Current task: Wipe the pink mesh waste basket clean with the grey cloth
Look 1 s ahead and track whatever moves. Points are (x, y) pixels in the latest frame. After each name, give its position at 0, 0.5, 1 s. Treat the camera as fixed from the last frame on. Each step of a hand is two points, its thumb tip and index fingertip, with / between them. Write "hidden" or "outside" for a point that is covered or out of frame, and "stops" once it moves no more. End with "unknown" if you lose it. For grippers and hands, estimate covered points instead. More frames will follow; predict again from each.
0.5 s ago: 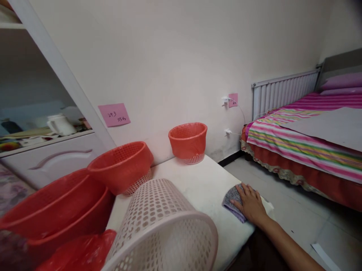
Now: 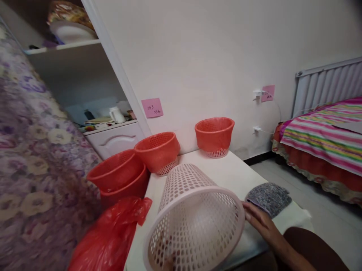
pink mesh waste basket: hidden (195, 208) (197, 200)
right hand: (247, 213)/(238, 203) (241, 217)/(238, 214) (236, 180)/(238, 191)

